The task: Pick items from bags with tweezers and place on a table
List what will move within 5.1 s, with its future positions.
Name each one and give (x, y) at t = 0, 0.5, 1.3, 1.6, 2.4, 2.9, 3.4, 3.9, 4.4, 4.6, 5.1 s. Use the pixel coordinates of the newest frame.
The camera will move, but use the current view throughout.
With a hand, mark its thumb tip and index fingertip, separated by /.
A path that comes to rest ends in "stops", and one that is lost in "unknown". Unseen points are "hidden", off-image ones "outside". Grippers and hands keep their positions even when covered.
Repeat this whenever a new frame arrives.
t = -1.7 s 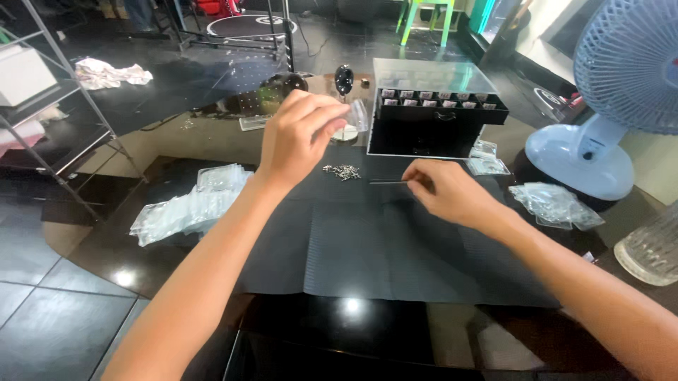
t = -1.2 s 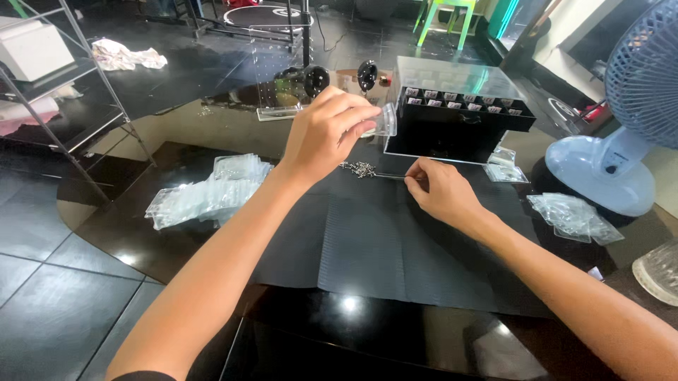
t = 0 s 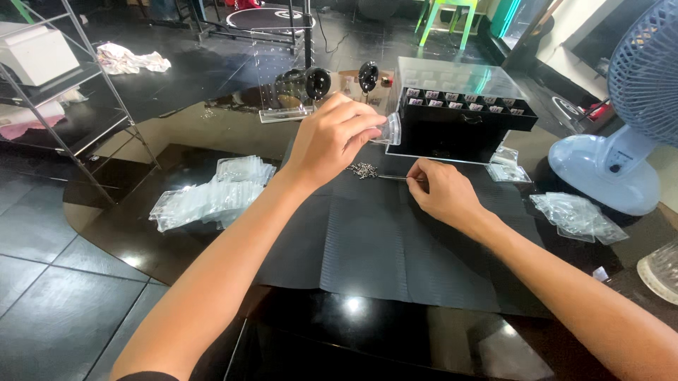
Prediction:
metal tweezers: (405, 178) (428, 172) (488, 162) (482, 164) (483, 171) (482, 173) (497, 159) (415, 160) (453, 167) (491, 210) (622, 222)
small clear zip bag: (385, 129) (390, 134) (426, 172) (427, 172) (432, 178) (432, 180) (421, 167) (367, 112) (378, 127) (398, 145) (429, 172)
left hand: (380, 129)/(380, 125) (386, 134)/(386, 128) (423, 192)/(433, 164) (420, 182)/(434, 153) (425, 192)/(443, 158) (424, 200)/(444, 161) (417, 184)/(430, 148) (370, 127)/(369, 94) (382, 137)/(382, 111) (403, 157)/(405, 128) (434, 190)/(436, 154)
right hand: (412, 185)/(412, 183) (432, 178)/(428, 174) (468, 173)/(460, 166) (469, 175)/(462, 167) (464, 182)/(462, 174) (464, 184)/(459, 175) (479, 163)/(481, 160) (412, 165)/(410, 161) (443, 172)/(446, 165) (486, 214)/(483, 208) (464, 171)/(452, 162)

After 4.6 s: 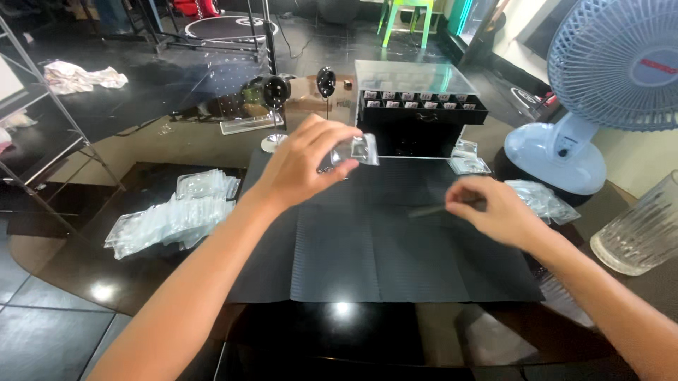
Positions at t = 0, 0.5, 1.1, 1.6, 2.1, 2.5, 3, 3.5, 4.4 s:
metal tweezers: (443, 208) (532, 216) stops
small clear zip bag: (355, 151) (387, 175) (395, 208) (396, 214) (394, 212) (395, 210) (394, 210) (394, 204) (215, 186)
left hand: (360, 163)/(360, 134) (394, 192)/(393, 157) (395, 192)/(396, 190) (397, 194)/(393, 195) (398, 193)/(392, 195) (397, 190)/(393, 192) (395, 189)/(396, 190) (395, 181)/(393, 182) (213, 179)/(215, 170)
right hand: (449, 210)/(446, 204) (420, 172)/(410, 163) (399, 190)/(398, 186) (397, 198)/(397, 197) (398, 197)/(397, 196) (403, 195)/(401, 195) (405, 193)/(403, 195) (411, 191)/(407, 193) (430, 181)/(425, 169)

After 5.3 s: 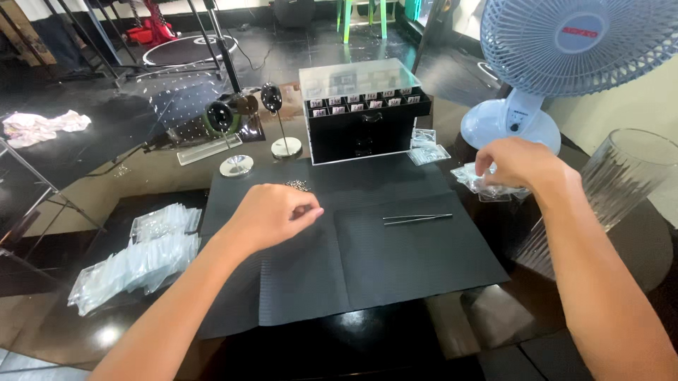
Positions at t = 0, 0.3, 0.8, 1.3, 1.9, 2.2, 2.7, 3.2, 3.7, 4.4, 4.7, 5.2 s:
metal tweezers: (417, 219) (417, 219) (417, 219) (417, 219) (417, 219) (417, 219) (417, 219) (417, 219) (417, 219) (417, 219) (391, 230) (320, 214)
small clear zip bag: hidden (488, 182) (481, 179) (478, 127) (341, 203) (341, 203) (340, 230) (333, 239) (345, 212) (334, 197) (334, 198) (327, 192)
left hand: (318, 211)/(311, 221) (323, 221)/(319, 230) (322, 220)/(318, 229) (333, 206)/(336, 206) (344, 205)/(342, 177) (344, 202)/(341, 182) (349, 217)/(337, 212) (348, 228)/(340, 217) (350, 228)/(353, 194) (328, 203)/(332, 186) (327, 200)/(332, 182) (324, 196)/(324, 179)
right hand: (484, 182)/(483, 176) (481, 185)/(480, 181) (495, 174)/(482, 184) (479, 108)/(467, 109) (352, 220)/(349, 201) (354, 204)/(351, 207) (350, 220)/(349, 223) (346, 228)/(342, 227) (352, 212)/(357, 214) (406, 213)/(408, 210) (421, 223)/(426, 223) (393, 198)/(390, 191)

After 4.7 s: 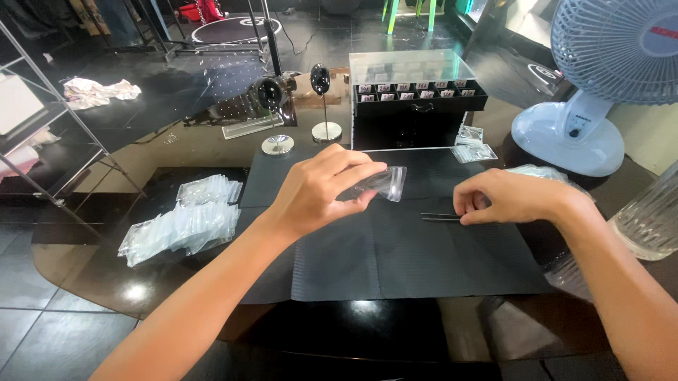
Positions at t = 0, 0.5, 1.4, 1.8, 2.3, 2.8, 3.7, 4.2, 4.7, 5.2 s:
metal tweezers: (457, 217) (424, 181) (423, 163) (429, 167) (424, 147) (422, 170) (405, 185) (403, 189) (397, 194) (411, 170)
small clear zip bag: (381, 184) (375, 177) (374, 170) (376, 171) (385, 178) (386, 188) (375, 187) (376, 195) (377, 194) (355, 178)
left hand: (373, 185)/(382, 167) (371, 181)/(374, 163) (369, 178)/(371, 156) (371, 177)/(372, 157) (382, 187)/(381, 165) (396, 202)/(395, 168) (391, 199)/(387, 169) (393, 205)/(389, 173) (394, 208)/(389, 172) (367, 194)/(367, 158)
right hand: (463, 221)/(468, 222) (441, 191)/(438, 183) (452, 166)/(454, 162) (444, 170)/(447, 167) (439, 166)/(424, 154) (411, 182)/(410, 186) (423, 185)/(414, 177) (420, 188)/(412, 181) (411, 193)/(404, 188) (430, 167)/(425, 165)

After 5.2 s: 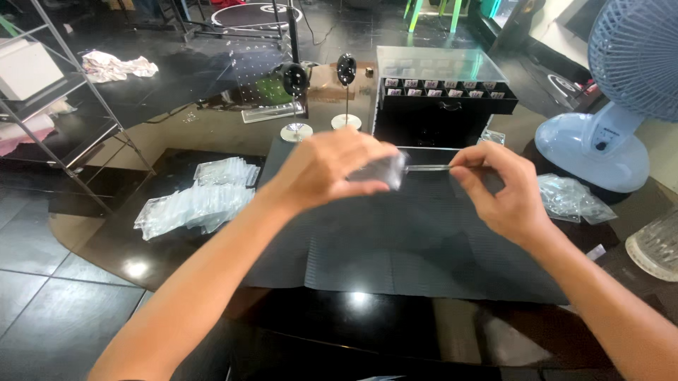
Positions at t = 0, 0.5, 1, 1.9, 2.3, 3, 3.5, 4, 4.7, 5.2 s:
metal tweezers: (443, 167) (367, 154) (398, 153) (477, 227) (484, 219) stops
small clear zip bag: (380, 171) (327, 113) (295, 85) (217, 170) hidden hidden hidden hidden hidden hidden
small clear zip bag: hidden hidden hidden hidden hidden (539, 184) (544, 184) (501, 168) (405, 204) (404, 205)
left hand: (391, 188)/(395, 152) (345, 129)/(338, 92) (309, 98)/(307, 68) (217, 176)/(220, 162) (266, 144)/(271, 133) (393, 196)/(391, 202) (395, 202)/(391, 209) (418, 191)/(414, 184) (414, 190)/(411, 184) (423, 193)/(411, 184)
right hand: (456, 167)/(452, 164) (385, 157)/(383, 155) (421, 156)/(422, 156) (475, 232)/(476, 231) (521, 189)/(516, 188) (538, 183)/(530, 176) (547, 181)/(548, 176) (508, 153)/(512, 150) (417, 191)/(414, 193) (419, 190)/(414, 191)

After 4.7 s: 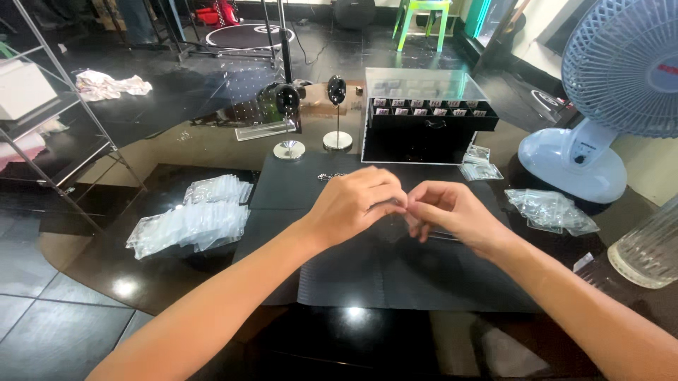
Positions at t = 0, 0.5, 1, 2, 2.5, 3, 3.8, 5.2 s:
metal tweezers: (445, 237) (445, 237) (445, 237) (462, 238) (435, 177) (421, 192) (411, 192) (414, 200)
small clear zip bag: (396, 220) (395, 221) (396, 202) (392, 199) (379, 188) (385, 195) (386, 193) (393, 198)
left hand: (404, 207)/(401, 202) (413, 210)/(401, 201) (407, 218)/(410, 177) (400, 203)/(403, 185) (390, 195)/(390, 171) (396, 205)/(400, 178) (394, 205)/(400, 175) (398, 206)/(404, 181)
right hand: (407, 208)/(404, 210) (409, 207)/(405, 208) (412, 200)/(411, 197) (472, 248)/(472, 243) (449, 180)/(450, 176) (436, 193)/(428, 189) (430, 194)/(424, 187) (430, 199)/(424, 195)

